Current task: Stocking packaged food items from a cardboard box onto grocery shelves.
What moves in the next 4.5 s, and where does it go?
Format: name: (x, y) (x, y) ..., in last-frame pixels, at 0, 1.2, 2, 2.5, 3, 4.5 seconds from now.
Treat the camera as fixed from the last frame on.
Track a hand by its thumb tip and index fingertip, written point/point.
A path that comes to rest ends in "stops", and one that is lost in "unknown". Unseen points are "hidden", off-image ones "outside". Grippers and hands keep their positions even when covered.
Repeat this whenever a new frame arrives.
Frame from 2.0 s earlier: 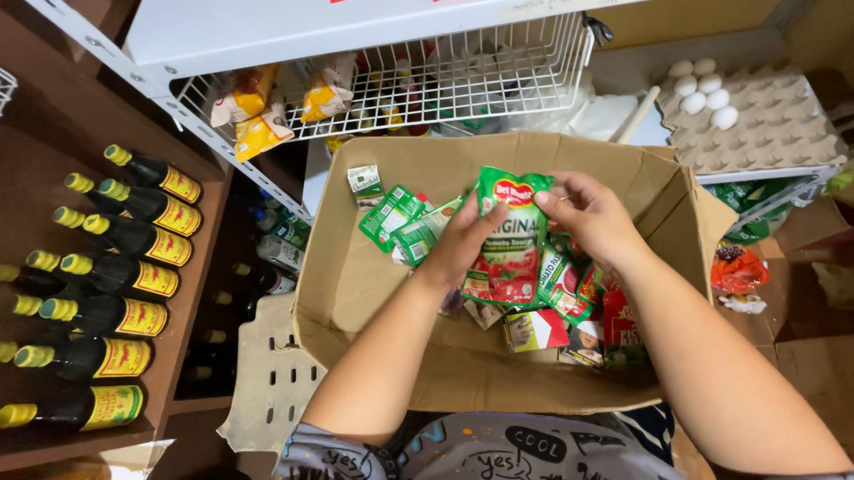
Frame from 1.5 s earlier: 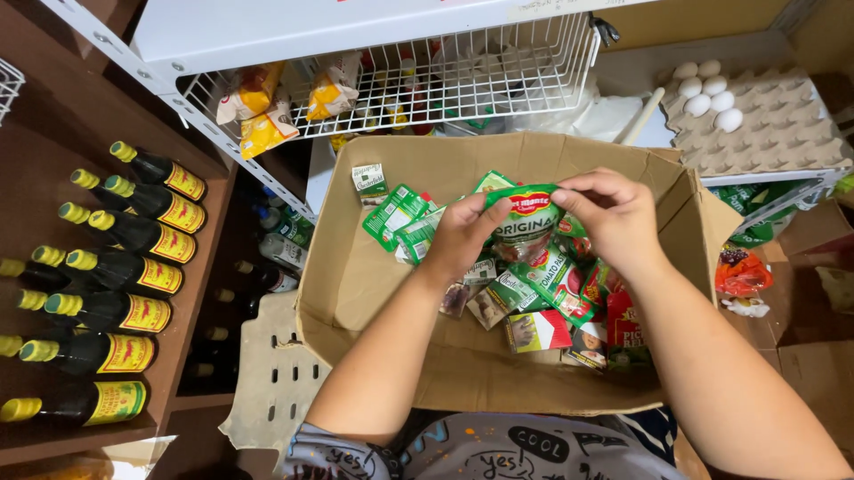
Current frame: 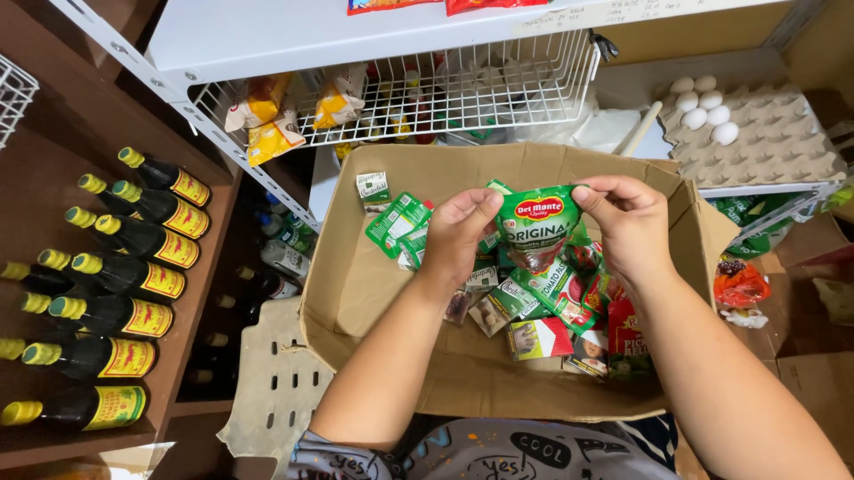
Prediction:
green Del Monte Original tomato sauce pouch: (536, 227) (557, 236) (554, 263) (553, 238) (559, 232) (527, 228)
left hand: (493, 198)/(499, 195) (543, 244)/(549, 231) (550, 258)/(553, 256) (535, 241)/(533, 245) (534, 244)/(534, 233) (512, 203)/(520, 198)
right hand: (578, 194)/(582, 184) (603, 179)/(605, 176) (571, 207)/(575, 202) (581, 195)/(586, 190) (585, 194)/(590, 189) (569, 201)/(570, 193)

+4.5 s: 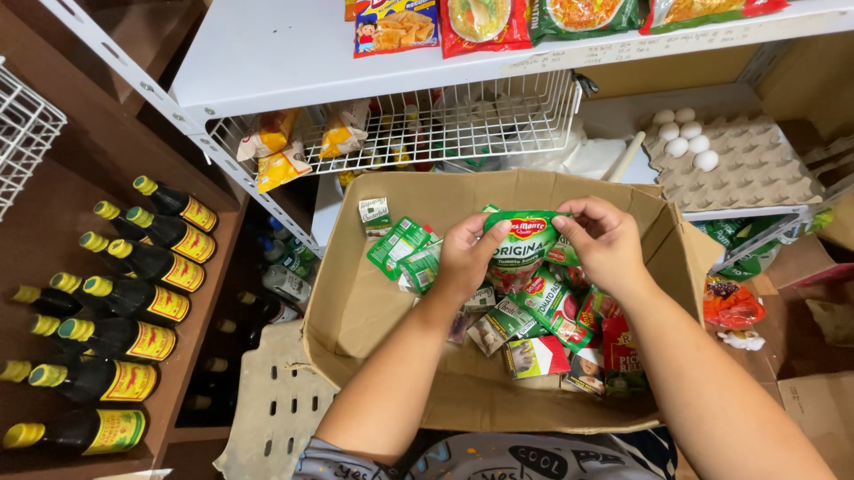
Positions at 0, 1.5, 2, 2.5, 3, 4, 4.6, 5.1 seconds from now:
green Del Monte Original tomato sauce pouch: (520, 248) (475, 145) outside outside outside outside outside outside
left hand: (505, 225)/(512, 220) (464, 124)/(474, 114) (351, 33)/(348, 3) outside (315, 2)/outside outside outside outside
right hand: (558, 222)/(559, 215) (486, 212)/(482, 188) (390, 53)/(384, 24) (323, 25)/outside (310, 24)/outside (298, 2)/outside outside outside

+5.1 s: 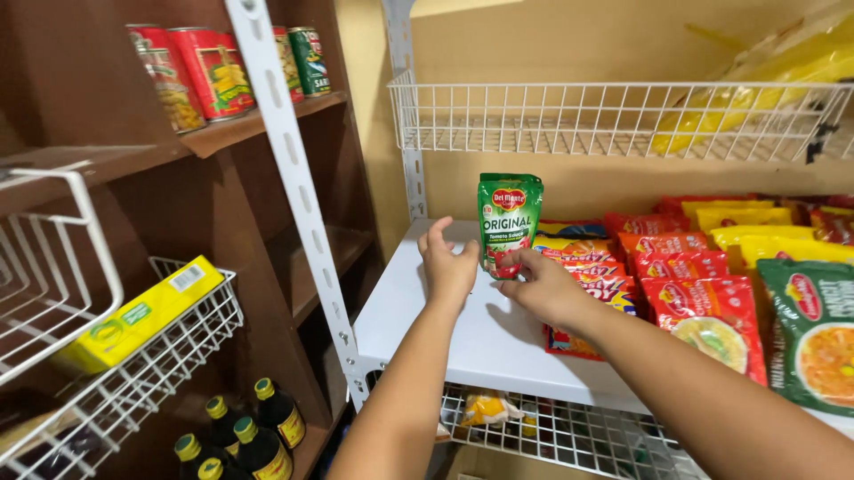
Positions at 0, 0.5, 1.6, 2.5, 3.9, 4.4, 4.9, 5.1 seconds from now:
left hand: (480, 246)/(451, 222) (567, 304)/(553, 278) outside outside outside outside outside outside
right hand: (497, 287)/(501, 270) (594, 334)/(585, 304) outside outside outside outside outside outside

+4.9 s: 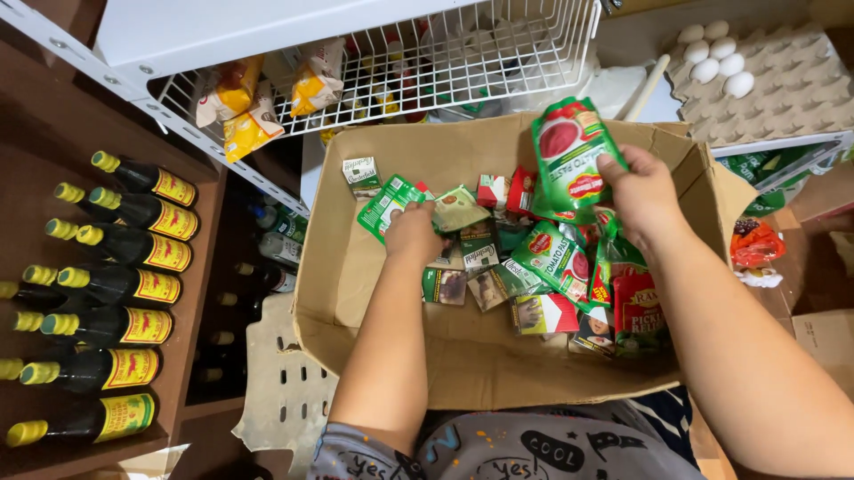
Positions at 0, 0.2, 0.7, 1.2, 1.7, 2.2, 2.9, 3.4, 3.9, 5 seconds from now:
green Del Monte Original tomato sauce pouch: (458, 211) (455, 205) (467, 224) (477, 234) (493, 213) (506, 228) (517, 230) stops
green Del Monte tomato paste pouch: (574, 160) (572, 166) (525, 211) (522, 220) (511, 195) stops
left hand: (445, 245)/(432, 204) (437, 217)/(431, 204) (431, 203)/(437, 208) (452, 279)/(460, 240) (485, 220)/(487, 211) (512, 232)/(500, 238) (500, 215)/(495, 202) (503, 224)/(498, 215) (502, 216)/(495, 196) (484, 191)/(506, 184)
right hand: (601, 155)/(591, 155) (597, 161)/(588, 162) (557, 203)/(548, 208) (557, 219)/(555, 202) (542, 221)/(538, 210) (531, 237)/(534, 224) (521, 248)/(516, 221) (526, 231)/(533, 212) (527, 226)/(542, 211) (538, 195)/(532, 199)

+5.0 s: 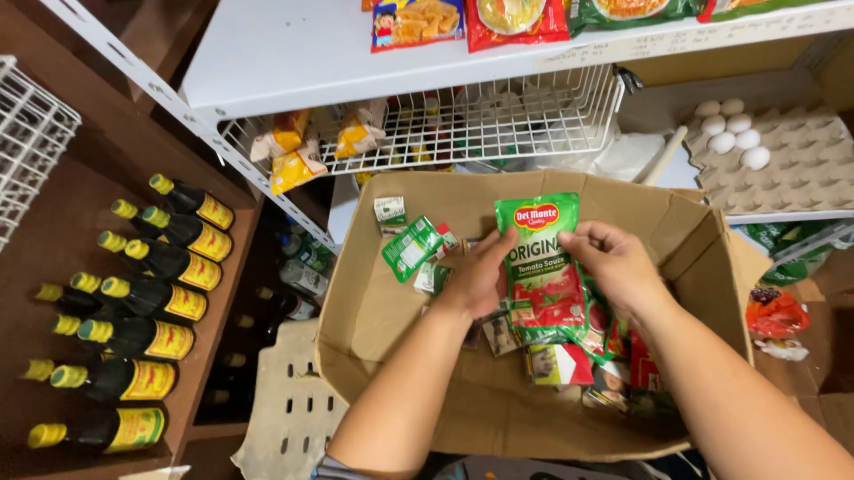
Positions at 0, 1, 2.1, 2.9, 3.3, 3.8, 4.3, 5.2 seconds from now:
green Del Monte Original tomato sauce pouch: (542, 269) (544, 260) (532, 247) (565, 255) (568, 260) (569, 261) (567, 257) (555, 241)
left hand: (511, 230)/(532, 224) (505, 229)/(529, 230) (489, 213)/(513, 212) (566, 294)/(558, 266) (570, 299)/(560, 270) (567, 300)/(558, 273) (566, 295)/(557, 267) (556, 276)/(553, 254)
right hand: (563, 236)/(557, 239) (580, 222)/(574, 219) (565, 236)/(564, 233) (574, 235)/(575, 216) (578, 224)/(574, 218) (583, 221)/(586, 214) (577, 227)/(580, 224) (595, 208)/(595, 203)

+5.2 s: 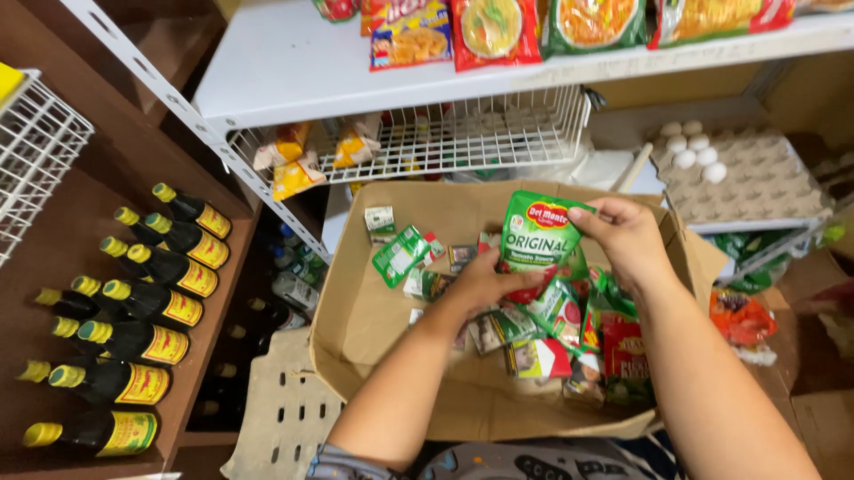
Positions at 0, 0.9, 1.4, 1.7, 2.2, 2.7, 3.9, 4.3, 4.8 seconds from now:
green Del Monte Original tomato sauce pouch: (538, 244) (327, 25) (302, 4) outside outside outside outside stops
left hand: (539, 277)/(536, 258) (336, 68)/(327, 52) (319, 39)/(309, 26) (324, 24)/(313, 4) (320, 15)/outside (325, 26)/outside (301, 15)/outside (378, 36)/outside (525, 177)/(530, 145)
right hand: (575, 214)/(574, 211) (364, 113)/(364, 68) (329, 67)/(328, 24) (314, 65)/(331, 25) (314, 61)/(328, 28) (303, 49)/(318, 25) (316, 45)/(326, 9) (384, 59)/(405, 12) (567, 165)/(554, 139)

